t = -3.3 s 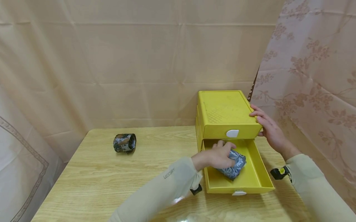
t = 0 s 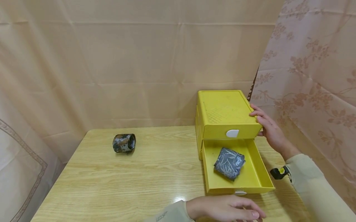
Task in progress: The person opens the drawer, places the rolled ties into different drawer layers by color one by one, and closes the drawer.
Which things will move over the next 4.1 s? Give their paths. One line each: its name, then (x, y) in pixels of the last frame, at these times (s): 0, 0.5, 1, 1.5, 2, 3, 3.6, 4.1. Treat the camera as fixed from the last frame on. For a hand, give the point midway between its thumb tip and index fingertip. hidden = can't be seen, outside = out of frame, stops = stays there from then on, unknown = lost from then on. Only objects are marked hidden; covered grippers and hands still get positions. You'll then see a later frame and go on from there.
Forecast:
left hand: (260, 215) (254, 211) (252, 206) (251, 204) (250, 199) (250, 199) stops

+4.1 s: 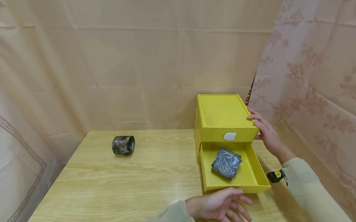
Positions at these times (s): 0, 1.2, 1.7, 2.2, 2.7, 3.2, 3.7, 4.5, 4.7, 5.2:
blue-grey leaf-patterned rolled tie: (226, 164) (224, 158) (223, 154) (222, 153) (222, 151) (222, 149) (221, 148) stops
yellow plastic drawer with white handle: (233, 172) (231, 167) (230, 163) (230, 162) (230, 161) (229, 159) (228, 158) (227, 155) stops
left hand: (248, 199) (247, 190) (244, 184) (242, 182) (241, 180) (240, 177) (239, 174) (237, 169) stops

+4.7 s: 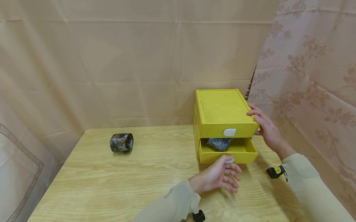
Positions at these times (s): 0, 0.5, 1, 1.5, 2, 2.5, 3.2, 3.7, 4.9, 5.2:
yellow plastic drawer with white handle: (227, 152) (227, 152) (227, 150) (225, 148) (224, 147) (224, 144) stops
left hand: (238, 165) (238, 164) (237, 160) (235, 156) (235, 153) (233, 149) (233, 148) (233, 149) (230, 155) (228, 160)

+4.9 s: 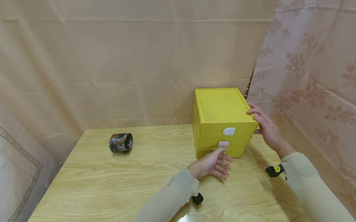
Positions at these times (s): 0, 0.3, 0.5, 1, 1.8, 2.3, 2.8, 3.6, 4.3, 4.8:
yellow plastic drawer with white handle: (221, 153) (221, 153) (221, 153) (220, 153) (220, 153) (220, 153) (220, 153) (221, 155) (223, 158) (224, 162)
left hand: (230, 155) (228, 159) (227, 159) (226, 158) (226, 159) (226, 159) (226, 158) (227, 160) (230, 172) (231, 179)

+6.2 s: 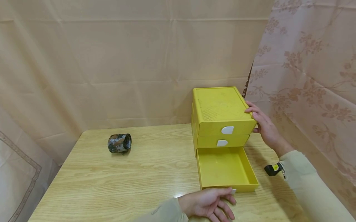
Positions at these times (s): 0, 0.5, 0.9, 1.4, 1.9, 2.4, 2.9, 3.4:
left hand: (235, 197) (236, 201) (236, 201) (236, 201) (239, 212) (223, 216) (198, 189) (168, 165)

